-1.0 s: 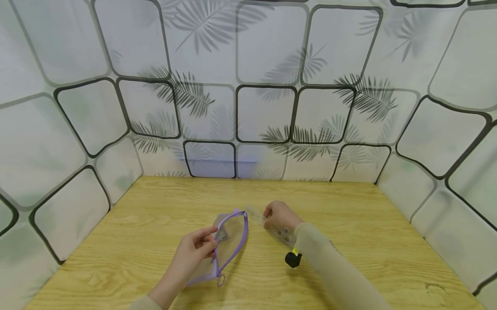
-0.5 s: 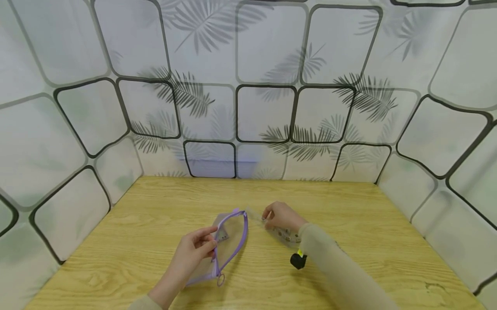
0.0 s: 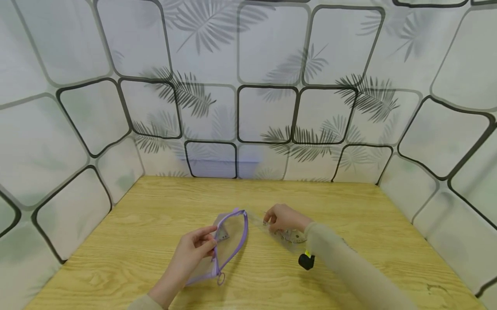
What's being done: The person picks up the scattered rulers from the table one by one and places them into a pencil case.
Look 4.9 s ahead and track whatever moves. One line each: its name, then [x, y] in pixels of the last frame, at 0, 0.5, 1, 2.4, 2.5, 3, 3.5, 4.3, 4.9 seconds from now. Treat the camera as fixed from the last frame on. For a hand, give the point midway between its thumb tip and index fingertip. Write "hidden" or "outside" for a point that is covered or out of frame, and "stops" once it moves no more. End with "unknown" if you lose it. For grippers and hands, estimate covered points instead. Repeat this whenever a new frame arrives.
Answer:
clear straight stencil ruler: [274, 232] [274, 235] [276, 240] [275, 243] [275, 243] [266, 245] [253, 243] [239, 240] [233, 241]
right hand: [267, 226] [269, 230] [272, 232] [275, 238] [275, 238] [264, 237] [253, 235] [241, 233] [236, 232]

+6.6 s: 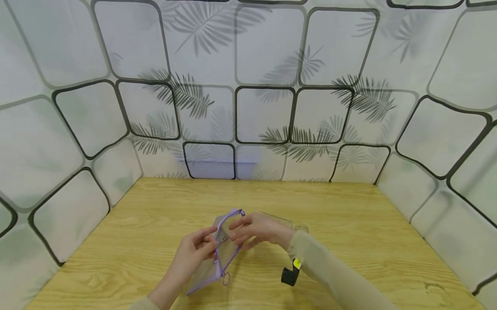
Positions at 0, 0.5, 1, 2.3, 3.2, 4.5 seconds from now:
right hand: [231, 231] [234, 230] [239, 227] [267, 216] [277, 210] [279, 210]

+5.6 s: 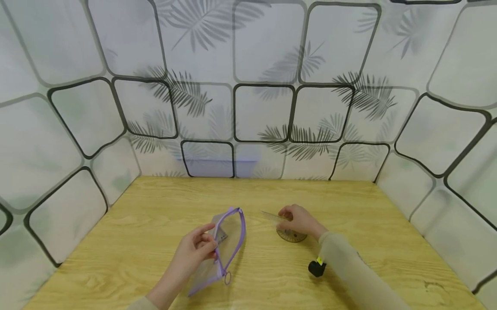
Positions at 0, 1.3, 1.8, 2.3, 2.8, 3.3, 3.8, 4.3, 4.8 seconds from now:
clear triangular set square: [277, 219] [276, 219] [279, 220] [281, 222] [280, 225] [279, 226] [277, 227] [274, 226] [270, 227]

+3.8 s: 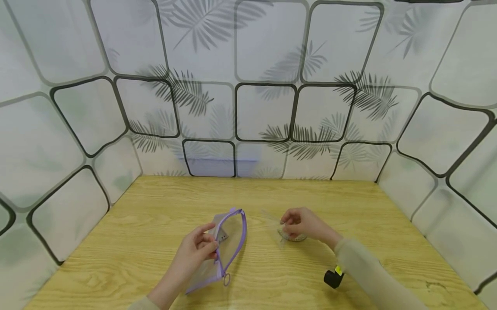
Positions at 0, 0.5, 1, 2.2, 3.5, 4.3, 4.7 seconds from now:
clear triangular set square: [278, 226] [276, 226] [271, 227] [258, 232] [242, 236] [233, 238] [231, 240]
right hand: [282, 226] [280, 226] [276, 227] [261, 231] [245, 233] [237, 233] [236, 233]

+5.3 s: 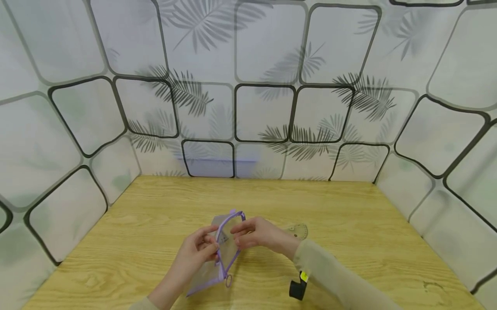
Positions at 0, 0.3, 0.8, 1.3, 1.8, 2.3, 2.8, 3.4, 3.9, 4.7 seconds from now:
right hand: [234, 234] [235, 233] [240, 230] [244, 228] [253, 223] [264, 218] [274, 216] [282, 217] [286, 223] [288, 230]

